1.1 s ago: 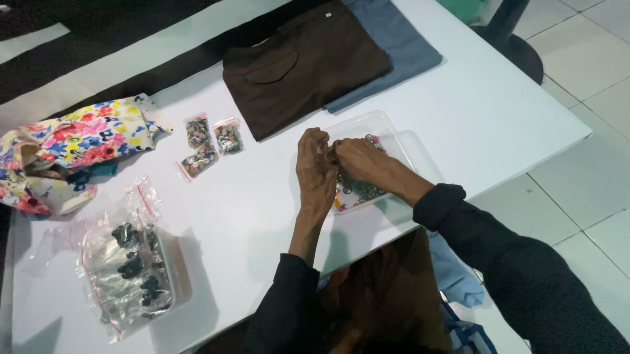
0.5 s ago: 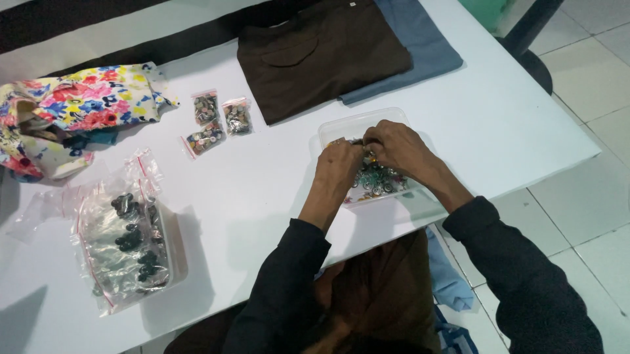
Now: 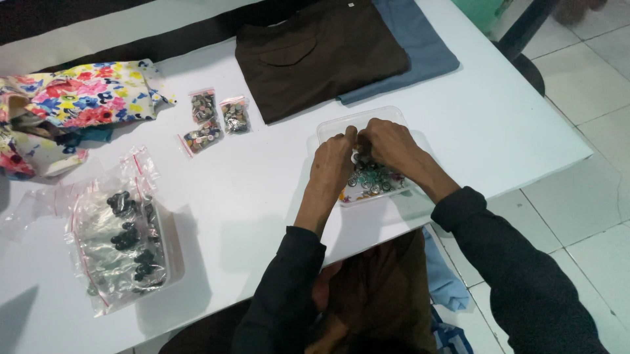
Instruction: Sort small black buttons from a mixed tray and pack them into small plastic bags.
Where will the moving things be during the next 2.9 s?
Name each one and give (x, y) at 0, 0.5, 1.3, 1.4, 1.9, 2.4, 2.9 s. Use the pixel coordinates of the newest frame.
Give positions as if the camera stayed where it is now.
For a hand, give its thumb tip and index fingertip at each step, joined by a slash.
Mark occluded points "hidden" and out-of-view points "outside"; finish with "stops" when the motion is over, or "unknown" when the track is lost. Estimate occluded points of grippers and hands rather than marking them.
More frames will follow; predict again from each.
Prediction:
small orange button piece: hidden hidden hidden hidden hidden (355, 129) (287, 188)
left hand: (345, 153)/(351, 143) (348, 148)/(350, 142) (347, 138)/(351, 128) (346, 137)/(351, 126) (342, 141)/(346, 131) (349, 140)/(352, 137) (287, 190)/(276, 185)
right hand: (366, 137)/(366, 137) (364, 146)/(361, 144) (348, 150)/(353, 138) (352, 152)/(355, 149) (355, 138)/(350, 136) (356, 134)/(348, 117) (295, 192)/(292, 182)

